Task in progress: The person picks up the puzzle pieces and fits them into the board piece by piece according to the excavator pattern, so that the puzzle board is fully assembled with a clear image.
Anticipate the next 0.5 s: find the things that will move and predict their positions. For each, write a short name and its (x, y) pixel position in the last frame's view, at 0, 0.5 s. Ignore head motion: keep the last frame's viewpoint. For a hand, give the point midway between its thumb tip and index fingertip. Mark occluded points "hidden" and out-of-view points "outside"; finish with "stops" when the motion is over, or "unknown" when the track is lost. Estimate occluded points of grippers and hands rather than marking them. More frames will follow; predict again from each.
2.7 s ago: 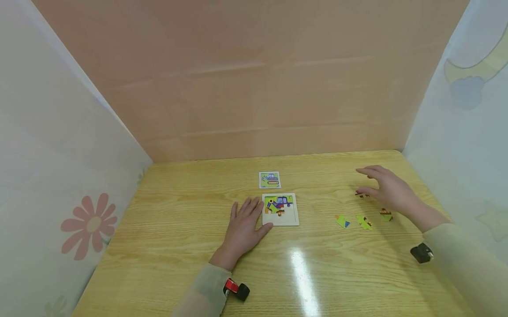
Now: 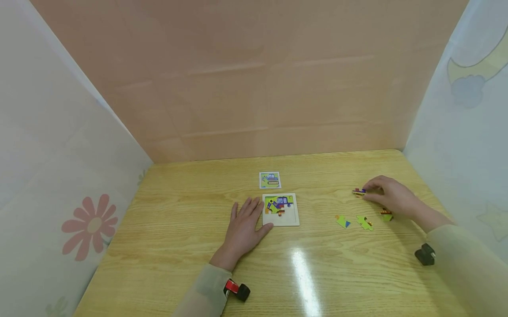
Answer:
purple and red striped puzzle piece: (360, 191) (340, 190)
right hand: (370, 194) (350, 193)

